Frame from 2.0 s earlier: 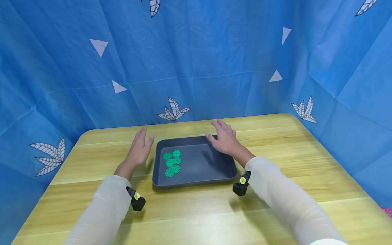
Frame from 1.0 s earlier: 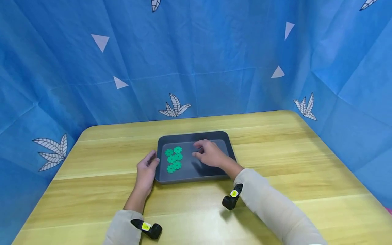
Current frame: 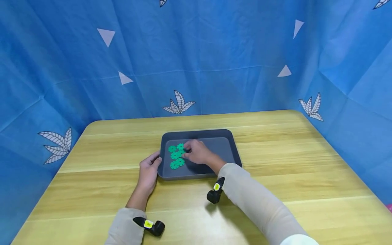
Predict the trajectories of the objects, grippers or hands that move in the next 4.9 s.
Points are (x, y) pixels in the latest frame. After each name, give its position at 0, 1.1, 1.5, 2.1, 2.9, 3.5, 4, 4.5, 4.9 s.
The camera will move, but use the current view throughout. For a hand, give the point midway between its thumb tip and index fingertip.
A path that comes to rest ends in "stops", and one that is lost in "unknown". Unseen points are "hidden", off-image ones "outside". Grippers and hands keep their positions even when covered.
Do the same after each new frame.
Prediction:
green flower-shaped plastic disc: (181, 154) (181, 154) (180, 154) (180, 154) (180, 154) (185, 156) (190, 163) (195, 177) (194, 193)
right hand: (184, 151) (183, 151) (185, 153) (185, 152) (186, 153) (187, 155) (190, 164) (194, 179) (193, 194)

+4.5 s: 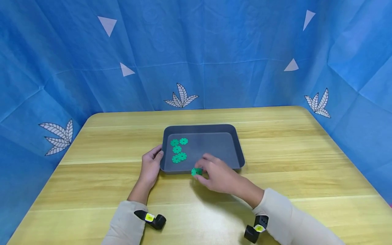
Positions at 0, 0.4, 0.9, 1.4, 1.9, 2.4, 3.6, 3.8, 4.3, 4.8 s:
green flower-shaped plastic disc: (197, 172) (195, 189) stops
right hand: (196, 174) (195, 190) (195, 191) (195, 191) (191, 179) (187, 160) (181, 154) stops

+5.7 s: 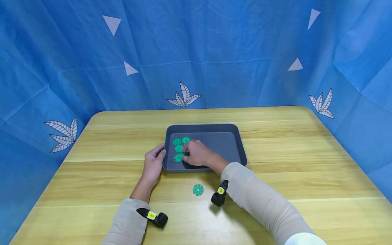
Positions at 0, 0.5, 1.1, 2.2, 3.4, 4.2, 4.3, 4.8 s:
green flower-shaped plastic disc: (184, 155) (184, 155) (188, 155) (198, 167) (198, 190) stops
right hand: (188, 154) (189, 154) (190, 155) (197, 169) (197, 190) (195, 164) (195, 156) (193, 135)

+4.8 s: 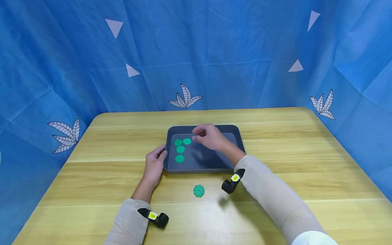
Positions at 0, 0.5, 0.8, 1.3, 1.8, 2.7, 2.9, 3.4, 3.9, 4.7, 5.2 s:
green flower-shaped plastic disc: (187, 142) (187, 142) (187, 142) (187, 142) (187, 142) (187, 142) (187, 143) (187, 144) (190, 147) (195, 162) (195, 182)
right hand: (194, 135) (190, 134) (187, 139) (187, 140) (187, 140) (188, 140) (188, 141) (189, 142) (191, 146) (197, 162) (196, 182)

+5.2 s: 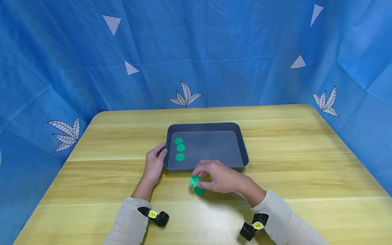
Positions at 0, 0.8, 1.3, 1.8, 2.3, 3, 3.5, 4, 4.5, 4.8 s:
green flower-shaped plastic disc: (195, 181) (199, 190) stops
right hand: (196, 181) (199, 190) (199, 190) (196, 180) (187, 163) (182, 153) (180, 155) stops

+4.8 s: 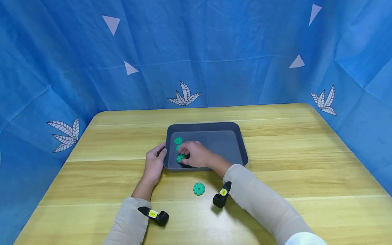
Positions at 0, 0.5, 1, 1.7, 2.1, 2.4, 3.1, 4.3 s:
green flower-shaped plastic disc: (181, 159) (189, 158) (194, 161) (198, 181) (199, 188) stops
right hand: (181, 156) (190, 155) (195, 159) (199, 180) (199, 188) (199, 189) (199, 189) (191, 154)

